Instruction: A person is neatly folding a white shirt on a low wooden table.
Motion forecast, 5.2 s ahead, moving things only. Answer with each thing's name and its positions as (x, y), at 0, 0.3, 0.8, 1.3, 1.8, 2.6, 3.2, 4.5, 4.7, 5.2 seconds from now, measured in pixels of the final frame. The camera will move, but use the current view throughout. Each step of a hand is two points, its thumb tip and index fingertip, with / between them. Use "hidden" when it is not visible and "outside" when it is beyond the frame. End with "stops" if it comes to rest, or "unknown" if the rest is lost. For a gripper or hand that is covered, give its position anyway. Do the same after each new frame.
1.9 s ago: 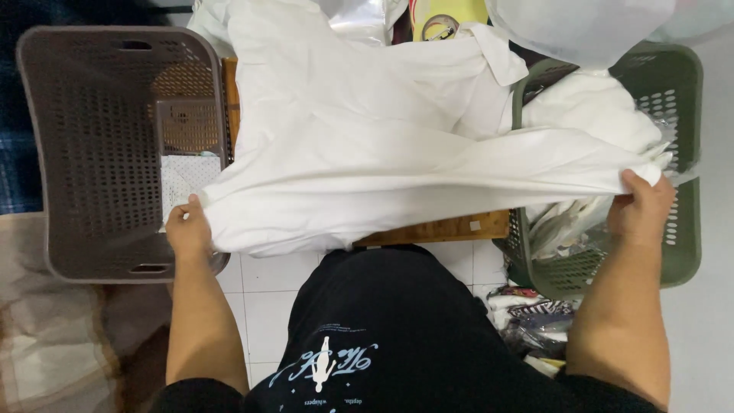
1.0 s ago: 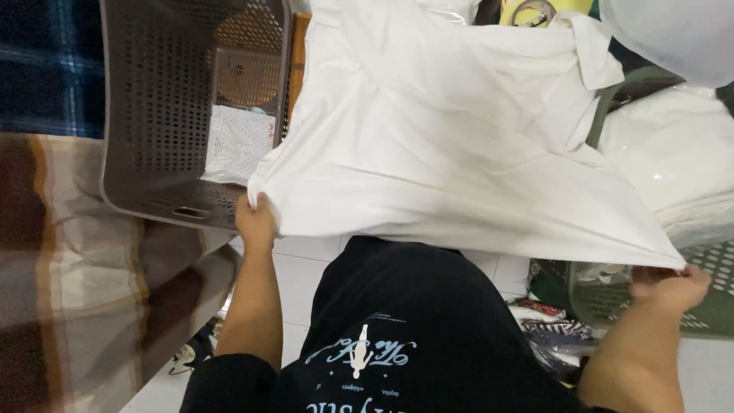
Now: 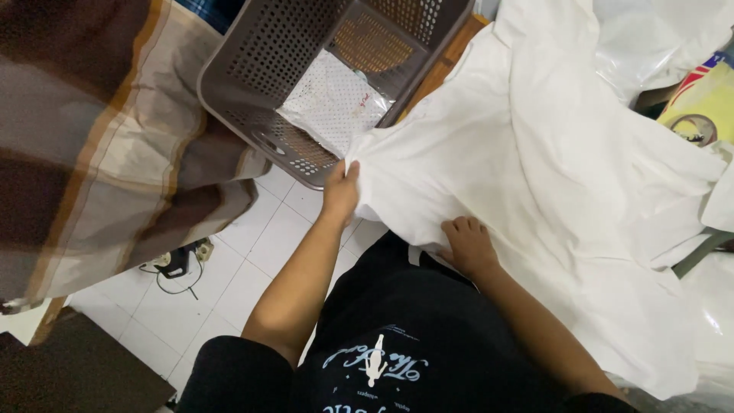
white shirt: (545, 201) (547, 196) (544, 191) (534, 184) (519, 181) (552, 166) (543, 174) (546, 186) (563, 192) (548, 193)
left hand: (357, 163)/(357, 161) (365, 176)/(359, 176) (357, 204)/(353, 198) (361, 211)/(352, 217) (348, 232)/(333, 225) (423, 119)/(418, 102) (381, 130)/(373, 113) (423, 160)/(423, 150) (424, 140)/(419, 125) (333, 87)/(333, 79)
right hand: (439, 253)/(446, 227) (449, 255)/(453, 250) (466, 263)/(465, 256) (475, 266)/(477, 236) (514, 285)/(524, 273) (599, 256)/(625, 242) (638, 338)/(641, 333) (605, 290)/(608, 293) (646, 314)/(649, 316) (721, 339)/(721, 344)

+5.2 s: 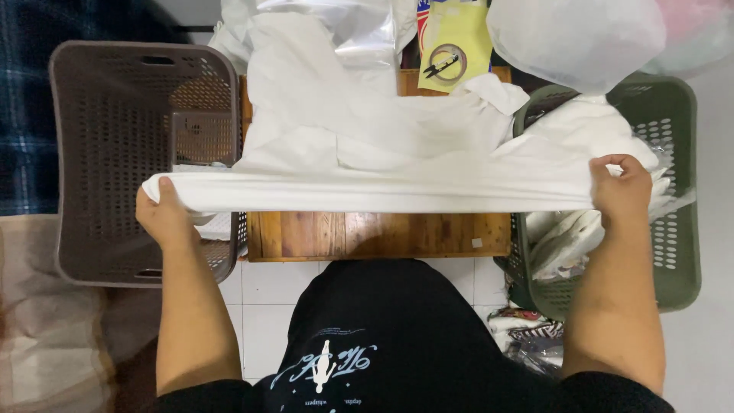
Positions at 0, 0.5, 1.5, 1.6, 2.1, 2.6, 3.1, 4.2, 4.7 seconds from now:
white shirt: (373, 149) (374, 173) (374, 157) (380, 156) (369, 158) (373, 163) (371, 158) (359, 192) (393, 197)
left hand: (164, 183)/(163, 178) (181, 220)/(185, 223) (402, 174)/(402, 171) (397, 169)/(394, 167) (383, 230)/(382, 220) (377, 240)/(376, 235) (353, 235)/(347, 227) (512, 204)/(495, 183) (448, 221)/(495, 200)
right hand: (597, 163)/(601, 167) (563, 211)/(583, 180) (566, 222)/(581, 207) (580, 220)/(588, 203) (518, 207)/(524, 204) (545, 199)/(539, 201) (547, 197)/(548, 199) (501, 263)/(507, 263) (482, 321)/(504, 340)

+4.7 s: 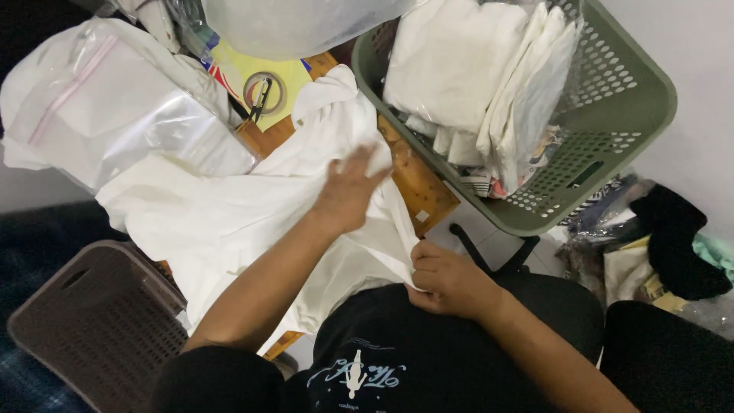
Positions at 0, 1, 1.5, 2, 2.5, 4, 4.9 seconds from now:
white shirt: (275, 229) (324, 225) (319, 221) (301, 226) (294, 225) (302, 235) (291, 228)
left hand: (359, 212)/(386, 170) (340, 111)/(304, 101) (291, 132)/(291, 135) (286, 183)/(281, 151) (285, 196)/(291, 187) (308, 163)/(323, 155) (271, 145)/(267, 119)
right hand: (402, 285)/(431, 289) (543, 239)/(554, 229) (541, 243)/(545, 223) (393, 189)/(389, 165) (370, 184)/(371, 164) (337, 173)/(338, 166) (345, 170)/(345, 170)

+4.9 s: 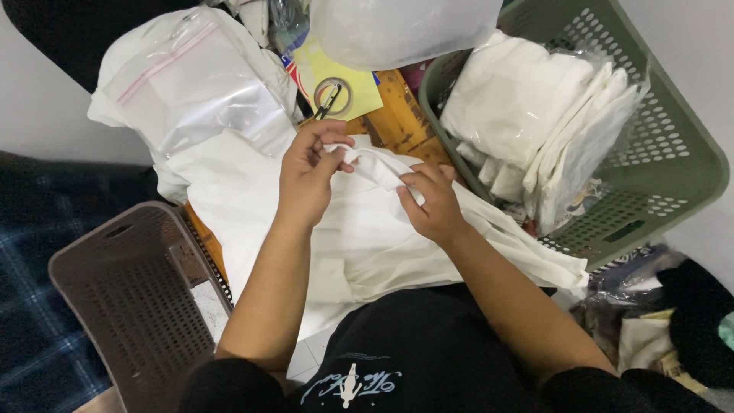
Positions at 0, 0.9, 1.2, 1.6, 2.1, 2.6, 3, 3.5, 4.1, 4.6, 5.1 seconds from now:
white shirt: (338, 229) (338, 226) (338, 229) (332, 225) (335, 229) (330, 222) (331, 215) (316, 226) (318, 235) (314, 256) (312, 267)
left hand: (340, 149)/(342, 124) (342, 139)/(335, 135) (320, 128)/(311, 126) (267, 116)/(273, 108) (245, 116)/(252, 119) (227, 103)/(230, 104) (227, 96)/(229, 90) (371, 205)/(374, 185) (453, 251)/(464, 246) (480, 302)/(493, 299) (489, 322)/(484, 319)
right hand: (398, 185)/(398, 185) (417, 230)/(429, 194) (454, 235)/(450, 219) (485, 217)/(487, 223) (480, 219)/(483, 221) (481, 234)/(471, 227) (468, 253)/(471, 249) (478, 244)/(481, 242) (493, 297)/(513, 264) (509, 327)/(519, 323) (504, 337)/(518, 332)

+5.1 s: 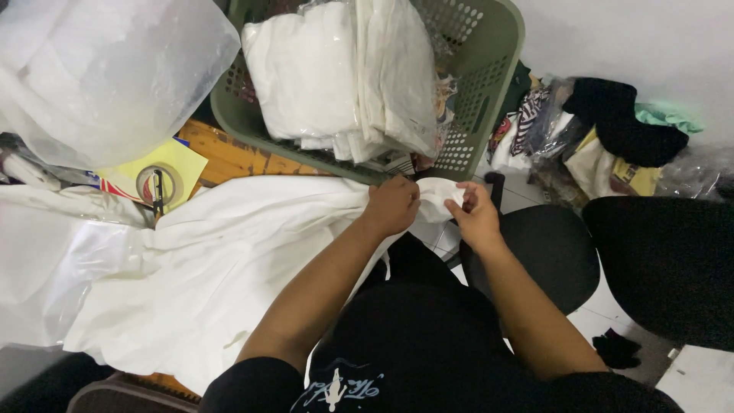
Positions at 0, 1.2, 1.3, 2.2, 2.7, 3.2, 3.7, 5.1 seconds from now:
white shirt: (235, 270) (237, 283) (238, 281) (263, 270) (261, 269) (261, 267) (261, 264) (210, 284)
left hand: (418, 202)/(416, 201) (404, 223)/(395, 223) (395, 225)/(388, 224) (311, 182)/(313, 175) (278, 191)/(277, 183) (273, 181)/(272, 175) (279, 168)/(271, 172) (271, 201)/(262, 185)
right hand: (446, 202)/(456, 189) (442, 225)/(464, 226) (441, 226)/(463, 227) (499, 189)/(505, 176) (514, 179)/(519, 173) (515, 168)/(518, 163) (513, 157)/(515, 152) (312, 168)/(314, 165)

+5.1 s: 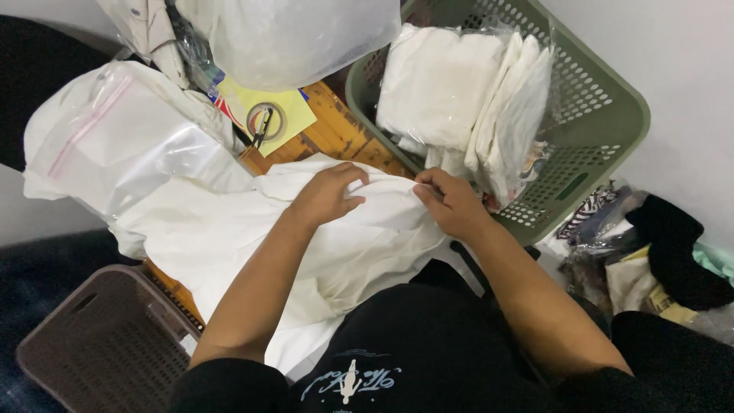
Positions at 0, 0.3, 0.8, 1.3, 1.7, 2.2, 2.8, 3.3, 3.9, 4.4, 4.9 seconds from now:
white shirt: (287, 247) (288, 243) (286, 239) (284, 202) (292, 138) (319, 118) (345, 135) (337, 148) (330, 153) (322, 159) (324, 160)
left hand: (362, 202)/(363, 186) (335, 201)/(337, 195) (280, 161)/(285, 164) (269, 86)/(271, 85) outside outside (283, 259)/(250, 281) (247, 293)/(243, 292) (291, 255)/(281, 232) (271, 261)/(249, 236) (242, 258)/(242, 265)
right hand: (418, 187)/(417, 187) (428, 185)/(427, 185) (435, 179)/(436, 177) (428, 162)/(429, 165) (408, 169)/(422, 170) (484, 95)/(493, 91) (492, 152)/(508, 158) (542, 125)/(547, 113) (505, 101)/(502, 84) (481, 113)/(483, 103) (486, 110)/(494, 110)

